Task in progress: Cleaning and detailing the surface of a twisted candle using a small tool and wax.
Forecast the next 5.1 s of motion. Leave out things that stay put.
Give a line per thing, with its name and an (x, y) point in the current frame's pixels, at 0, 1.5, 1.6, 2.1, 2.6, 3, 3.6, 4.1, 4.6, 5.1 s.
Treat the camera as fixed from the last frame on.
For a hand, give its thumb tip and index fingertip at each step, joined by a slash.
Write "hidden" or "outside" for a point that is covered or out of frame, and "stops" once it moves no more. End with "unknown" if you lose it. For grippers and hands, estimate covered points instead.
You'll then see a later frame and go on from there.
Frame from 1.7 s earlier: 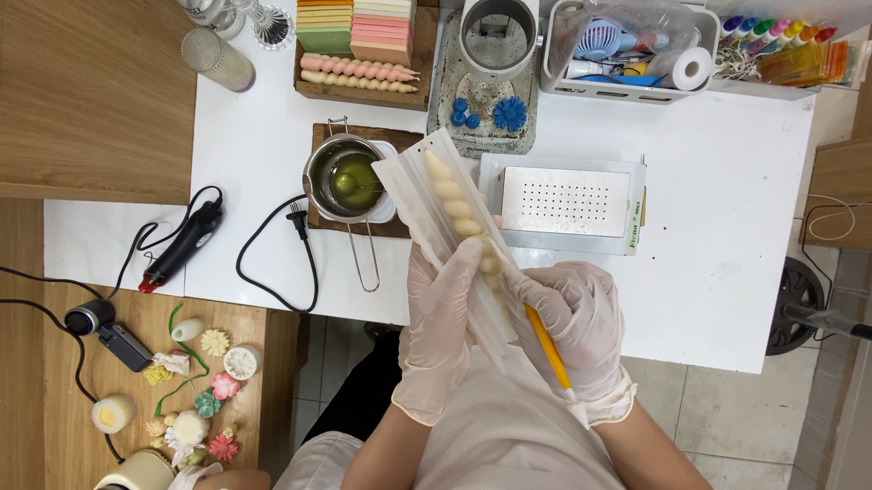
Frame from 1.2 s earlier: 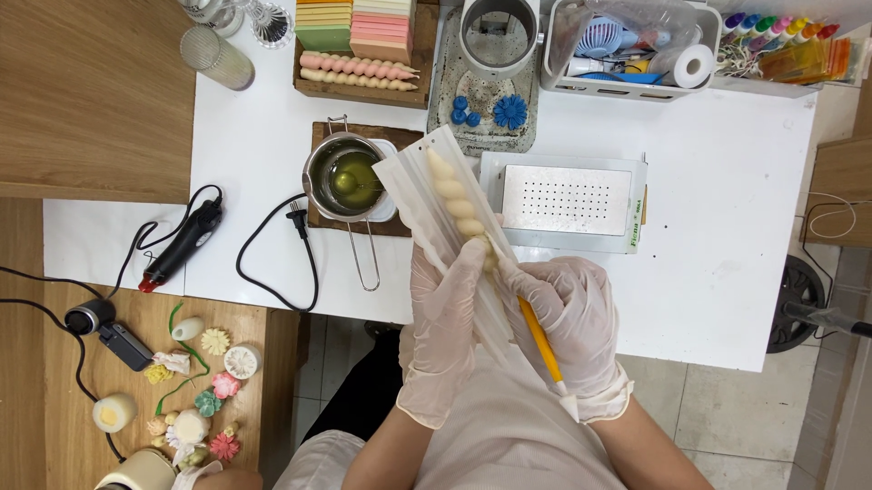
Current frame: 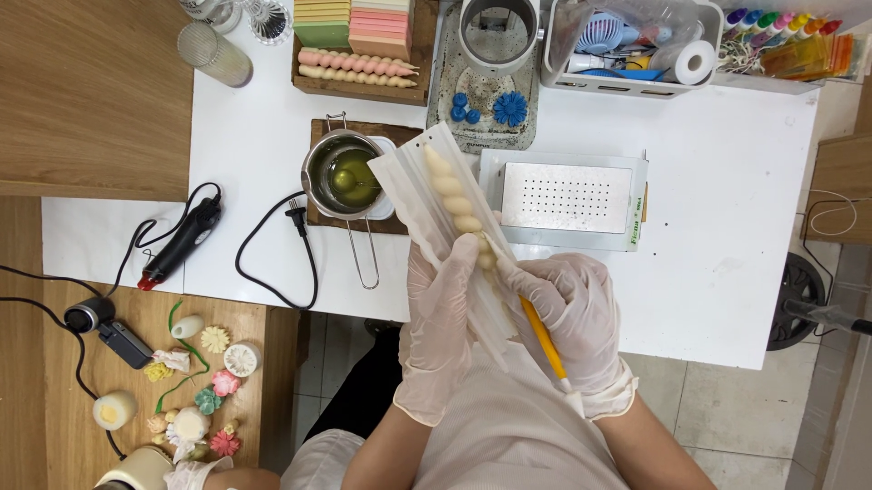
translucent silicone mold with cream twisted candle: (458, 242) (465, 247) (465, 248) (466, 246) (466, 247) (467, 246) (483, 254) stops
yellow sculpting tool with white tips: (542, 338) (557, 336) (557, 336) (556, 337) (556, 343) (550, 350) (610, 285) (622, 278) (611, 285) (616, 289)
left hand: (469, 239)/(469, 208) (462, 231)/(468, 197) (462, 231)/(470, 200) (466, 235)/(469, 201) (466, 235)/(467, 201) (466, 231)/(462, 190) (470, 238)/(488, 210) (473, 240)/(486, 207) stops
right hand: (507, 288)/(506, 272) (516, 284)/(516, 271) (513, 282)/(513, 274) (514, 281)/(519, 277) (518, 298)/(518, 277) (525, 304)/(520, 282) (548, 256)/(553, 239) (557, 254)/(552, 235) (546, 264)/(543, 246) (549, 266)/(547, 251)

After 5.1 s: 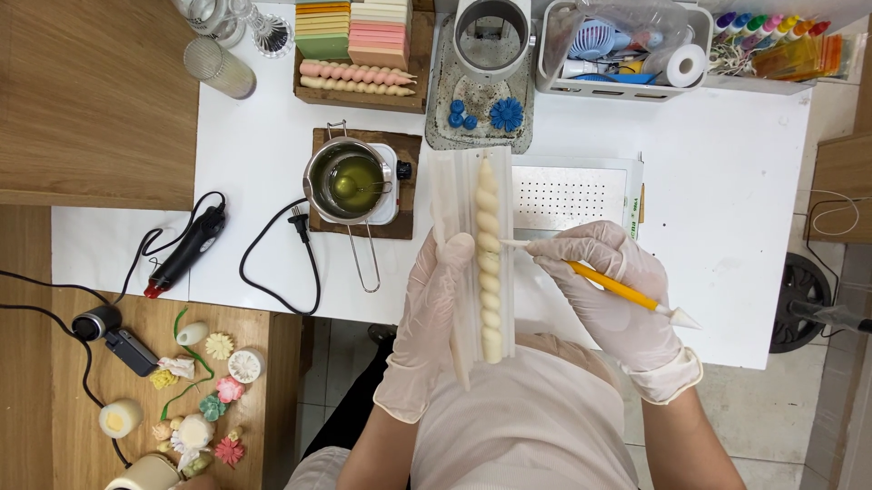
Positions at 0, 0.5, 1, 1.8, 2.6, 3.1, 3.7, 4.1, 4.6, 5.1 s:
translucent silicone mold with cream twisted candle: (478, 257) (475, 257) (476, 257) (474, 255) (473, 259) (519, 232) (549, 198) (562, 207) stops
yellow sculpting tool with white tips: (609, 284) (608, 292) (604, 296) (604, 304) (657, 274) (676, 254) (720, 259) (640, 246) (448, 255) (428, 249)
left hand: (464, 237)/(474, 206) (460, 235)/(473, 207) (459, 236)/(474, 208) (456, 235)/(471, 208) (465, 239)/(476, 210) (495, 196)/(505, 190) (539, 185)/(527, 168) (506, 289)/(485, 243) (309, 329)/(305, 270) (358, 268)/(371, 279)
right hand: (544, 263)/(541, 248) (544, 271)/(539, 256) (541, 279)/(541, 265) (543, 289)/(541, 272) (594, 266)/(591, 262) (655, 231)/(639, 232) (705, 235)/(680, 233) (634, 228)/(623, 231) (413, 246)/(417, 250) (404, 240)/(411, 234)

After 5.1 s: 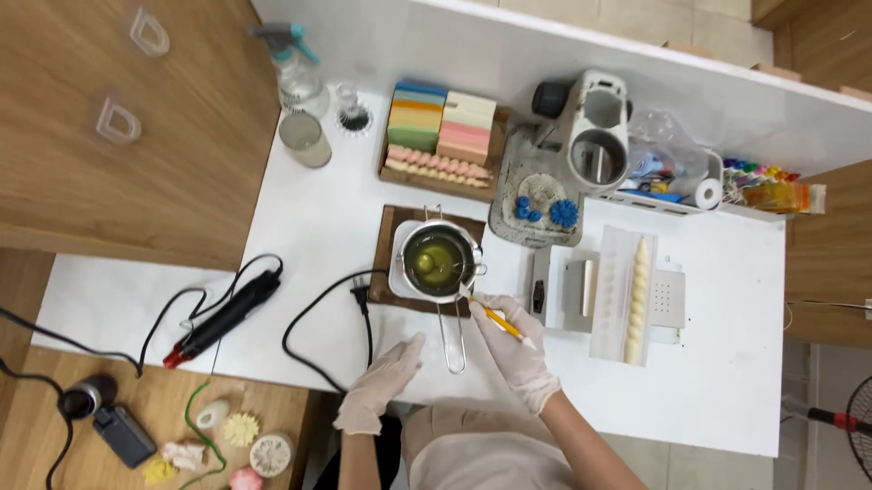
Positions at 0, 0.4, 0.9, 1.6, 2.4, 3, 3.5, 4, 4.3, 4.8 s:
yellow sculpting tool with white tips: (501, 323) (471, 324) (484, 329) (504, 301) (478, 342) (515, 311) (512, 314) (524, 299) (508, 311) (480, 320)
left hand: (421, 338)/(417, 350) (438, 319)/(466, 332) (440, 319)/(469, 330) (443, 318)/(474, 329) (447, 318)/(465, 326) (443, 315)/(430, 300) (461, 303)/(465, 303) (423, 303)/(443, 294) (411, 315)/(415, 309) (388, 328)/(422, 299)
right hand: (477, 313)/(483, 307) (455, 314)/(453, 302) (464, 322)/(466, 311) (480, 290)/(476, 283) (462, 328)/(464, 317) (510, 297)/(491, 300) (503, 302)/(490, 309) (513, 285)/(505, 284) (484, 298)/(485, 294) (461, 308)/(464, 303)

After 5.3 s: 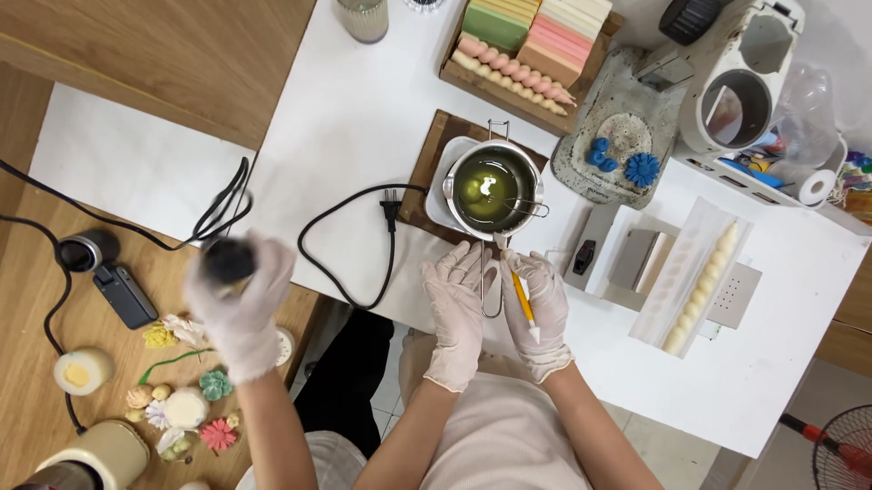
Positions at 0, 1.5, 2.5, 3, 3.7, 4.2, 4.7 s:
yellow sculpting tool with white tips: (520, 291) (528, 285) (540, 278) (545, 234) (533, 238) (544, 247) (517, 263)
left hand: (422, 264)/(463, 244) (427, 257)/(467, 239) (415, 270)/(463, 241) (453, 274)/(447, 260) (452, 255)/(472, 252) (450, 256)/(471, 254) (455, 252)/(478, 253)
right hand: (504, 268)/(511, 261) (511, 258)/(523, 259) (516, 259)/(511, 266) (530, 215)/(523, 220) (506, 223)/(511, 236) (518, 231)/(520, 242) (495, 252)/(499, 250)

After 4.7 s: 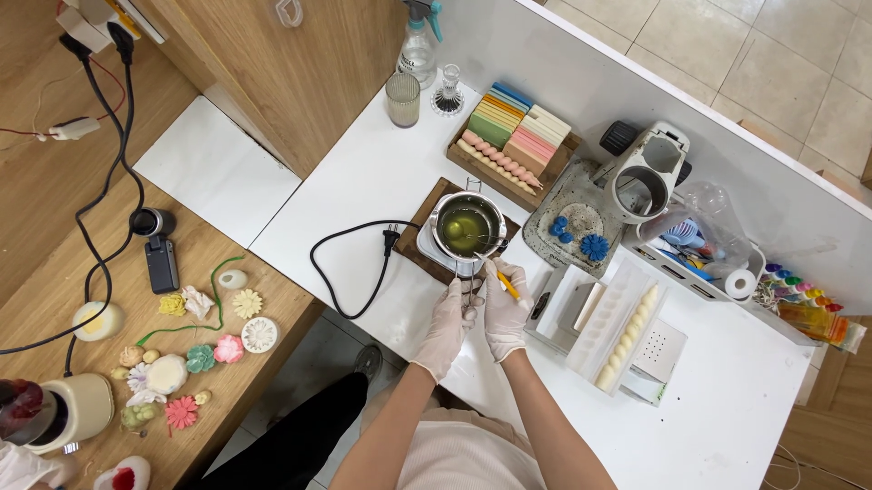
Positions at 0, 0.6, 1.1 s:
yellow sculpting tool with white tips: (505, 282) (501, 296) (513, 307)

